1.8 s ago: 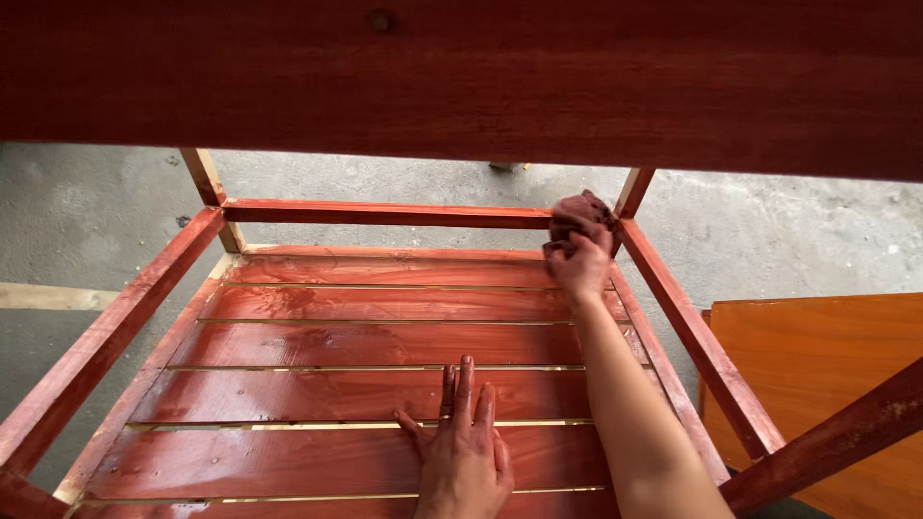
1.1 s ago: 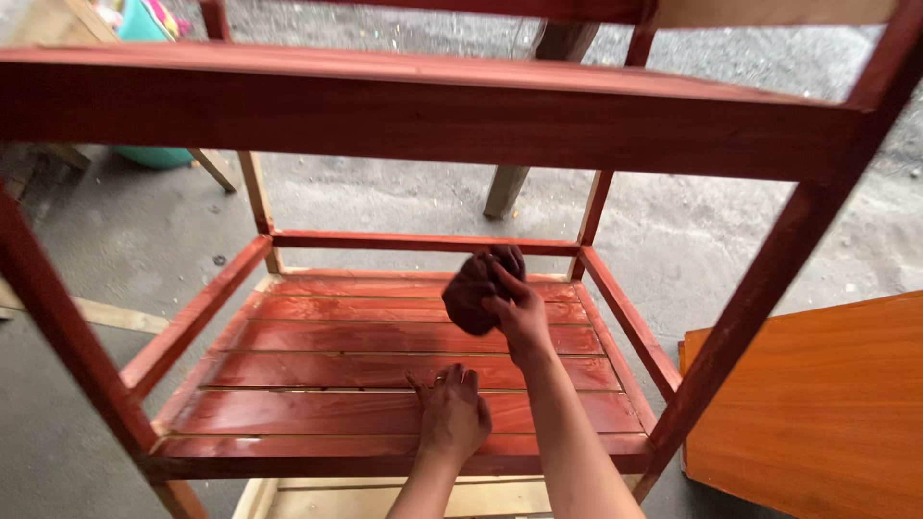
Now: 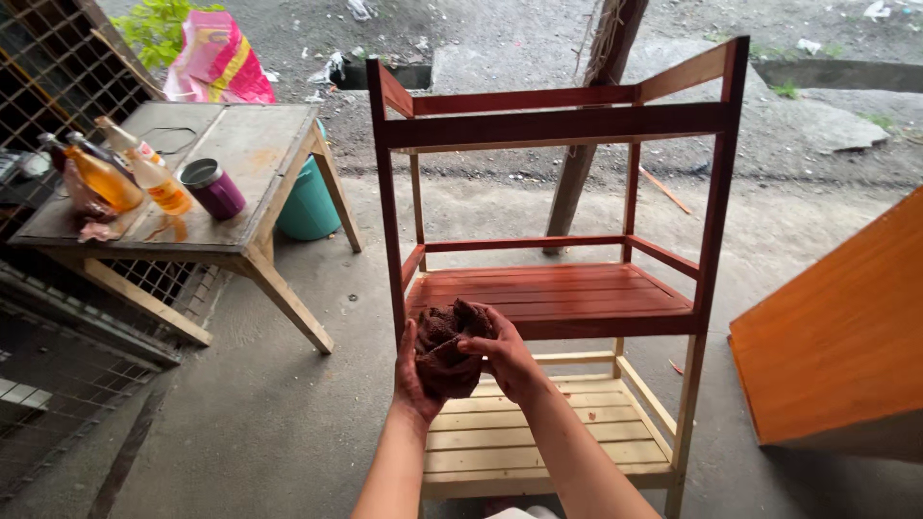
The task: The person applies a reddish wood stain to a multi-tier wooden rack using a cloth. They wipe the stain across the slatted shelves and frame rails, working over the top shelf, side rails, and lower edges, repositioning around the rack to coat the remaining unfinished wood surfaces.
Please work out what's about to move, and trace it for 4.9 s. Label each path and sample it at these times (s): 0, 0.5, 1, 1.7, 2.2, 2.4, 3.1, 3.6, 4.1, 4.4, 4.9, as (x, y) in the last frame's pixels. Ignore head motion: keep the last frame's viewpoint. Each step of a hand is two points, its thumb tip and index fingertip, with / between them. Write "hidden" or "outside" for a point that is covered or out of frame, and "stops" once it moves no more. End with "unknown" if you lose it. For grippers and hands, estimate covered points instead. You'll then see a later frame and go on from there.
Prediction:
reddish-brown staining cloth: (450, 347) (399, 313) (322, 291) (359, 291) (406, 307) (411, 298) (421, 291) (422, 294) (430, 273) (430, 303) (432, 273)
left hand: (408, 324)/(447, 318) (375, 291)/(383, 289) (299, 269)/(311, 269) (337, 262)/(361, 259) (406, 304)/(407, 301) (417, 287)/(408, 285) (426, 285)/(411, 289) (426, 288)/(420, 289) (433, 268)/(431, 274) (432, 297)/(436, 304) (435, 269)/(427, 270)
right hand: (463, 345)/(460, 305) (423, 297)/(420, 290) (349, 275)/(328, 273) (384, 288)/(379, 283) (453, 306)/(453, 299) (452, 315)/(450, 306) (427, 307)/(421, 301) (424, 258)/(437, 248) (436, 277)/(446, 265) (429, 262)/(439, 253) (427, 265)/(435, 250)

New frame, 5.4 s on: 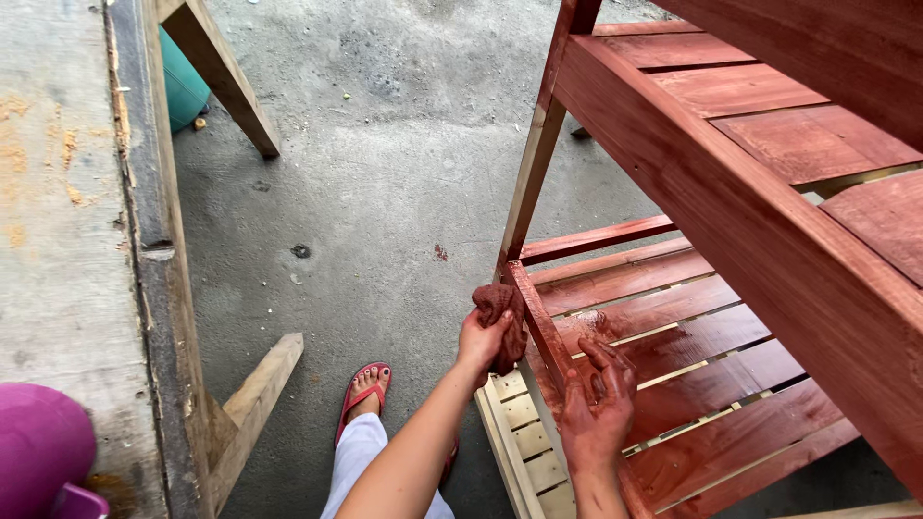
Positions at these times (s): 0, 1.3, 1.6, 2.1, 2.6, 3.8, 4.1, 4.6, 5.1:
reddish-brown staining cloth: (500, 317) (586, 383) (595, 433) (561, 441) outside (603, 487) (582, 477) (567, 390) (490, 354)
left hand: (508, 300)/(499, 296) (578, 411)/(587, 371) (604, 451)/(619, 412) (572, 441)/(578, 400) outside (698, 455)/(683, 444) (713, 440)/(700, 436) (666, 271)/(655, 274) (550, 216)/(547, 233)
right hand: (572, 372)/(583, 344) (589, 485)/(583, 455) outside outside outside (641, 516)/(635, 452) (648, 488)/(641, 437) (755, 370)/(823, 309) (667, 238)/(807, 187)

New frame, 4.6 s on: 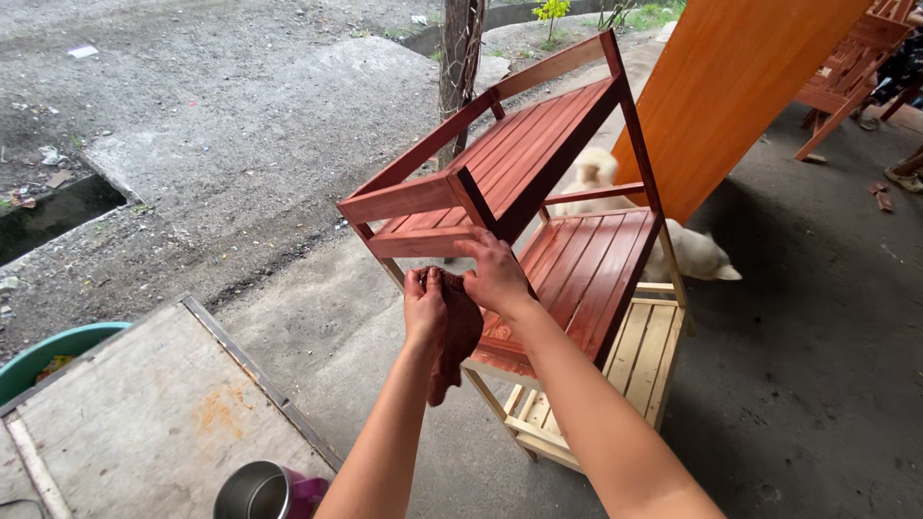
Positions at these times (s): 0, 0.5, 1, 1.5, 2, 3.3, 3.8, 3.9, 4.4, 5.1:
reddish-brown staining cloth: (454, 329) (417, 339) (418, 351) (439, 330) (457, 326) (560, 328) (641, 367) (654, 383) (710, 444) (798, 510)
three-tier wooden rack: (562, 259) (562, 259) (562, 259) (562, 259) (557, 244) (615, 264) (684, 295) (702, 305) (774, 354) (861, 399)
left hand: (434, 268)/(437, 272) (391, 284)/(397, 289) (398, 295)/(402, 300) (416, 273)/(421, 279) (418, 272)/(423, 277) (547, 255)/(547, 254) (633, 295)/(632, 293) (651, 306)/(648, 305) (723, 372)/(717, 363) (842, 455)/(829, 437)
right hand: (472, 268)/(464, 242) (436, 262)/(455, 219) (444, 226)/(463, 216) (481, 194)/(489, 191) (430, 172)/(437, 186) (665, 223)/(636, 236) (871, 304)/(826, 290) (909, 323)/(849, 308) outside outside

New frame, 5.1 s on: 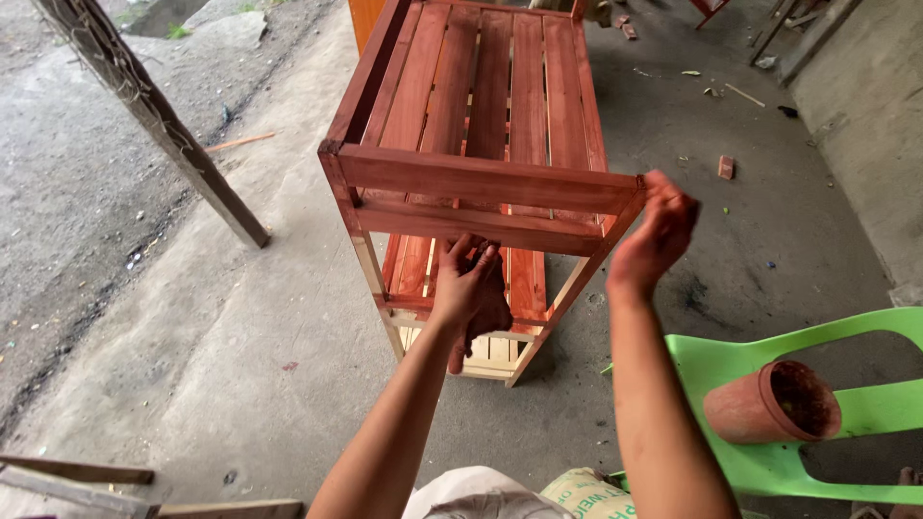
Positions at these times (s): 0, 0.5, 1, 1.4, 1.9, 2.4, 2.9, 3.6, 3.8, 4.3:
reddish-brown staining cloth: (483, 306) (448, 313) (401, 292) (388, 301) (342, 307) (347, 306) (343, 326) (356, 351) (361, 358) (361, 344)
left hand: (491, 248)/(489, 240) (456, 267)/(454, 265) (411, 345)/(392, 284) (369, 330)/(375, 318) (328, 321)/(322, 300) (332, 322)/(323, 297) (329, 341)/(321, 318) (345, 365)/(340, 344) (349, 370)/(345, 349) (349, 356)/(340, 336)
right hand: (646, 198)/(635, 189) (460, 276)/(448, 267) (416, 249)/(401, 235) (393, 271)/(410, 239) (364, 287)/(372, 271) (363, 300)/(368, 276) (361, 316)/(369, 303) (372, 338)/(382, 328) (378, 350)/(380, 343) (377, 331)/(381, 321)

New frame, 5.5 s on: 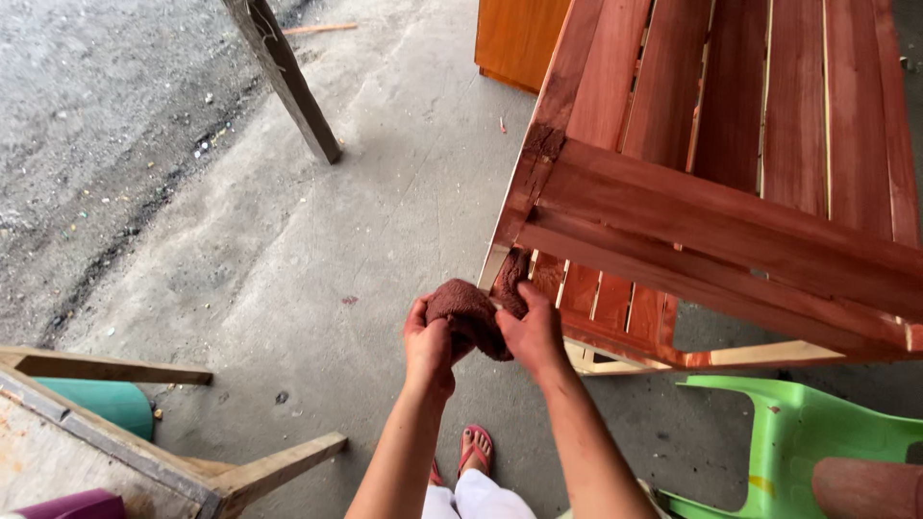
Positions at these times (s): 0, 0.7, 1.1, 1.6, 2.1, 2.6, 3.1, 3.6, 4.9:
reddish-brown staining cloth: (475, 310) (494, 294) (492, 289) (474, 285) (465, 319) (479, 310) (481, 306) (481, 297) (471, 335)
left hand: (452, 326)/(447, 292) (466, 308)/(459, 272) (466, 304)/(458, 266) (448, 304)/(440, 267) (453, 330)/(443, 304) (467, 321)/(458, 292) (468, 318)/(457, 284) (462, 313)/(453, 275) (455, 344)/(441, 327)
right hand: (501, 307)/(502, 291) (522, 277)/(521, 268) (524, 269)/(525, 263) (504, 263)/(508, 259) (496, 290)/(498, 277) (499, 285)/(503, 278) (505, 272)/(507, 268) (515, 263)/(516, 258) (493, 310)/(493, 304)

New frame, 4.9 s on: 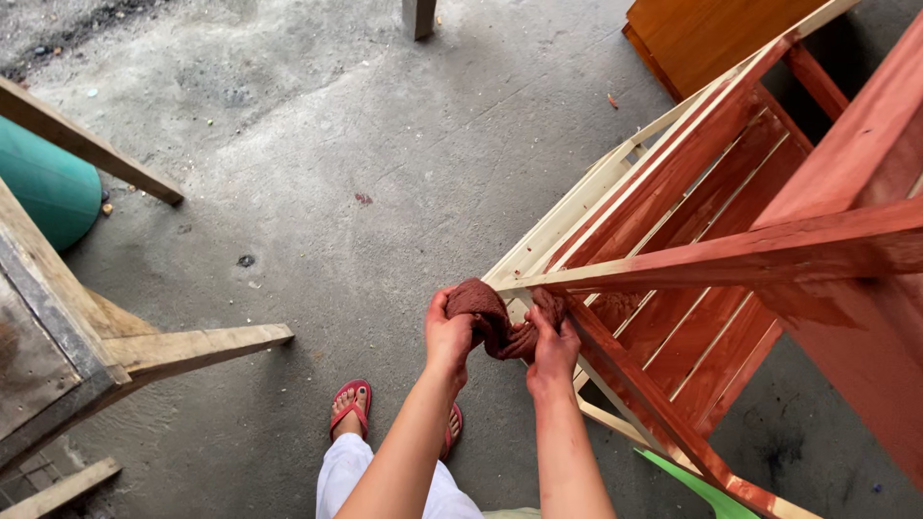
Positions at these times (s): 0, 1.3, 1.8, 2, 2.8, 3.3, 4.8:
reddish-brown staining cloth: (493, 317) (525, 321) (565, 317) (536, 317) (564, 212) (787, 195) (548, 278)
left hand: (472, 318)/(466, 290) (485, 319)/(481, 286) (498, 322)/(502, 285) (500, 314)/(498, 281) (543, 220)/(548, 156) (792, 279)/(814, 149) (556, 280)/(558, 265)
right hand: (533, 304)/(535, 296) (568, 303)/(569, 297) (621, 303)/(623, 294) (583, 297)/(583, 291) (569, 291)/(542, 282) (588, 320)/(570, 305) (655, 279)/(640, 276)

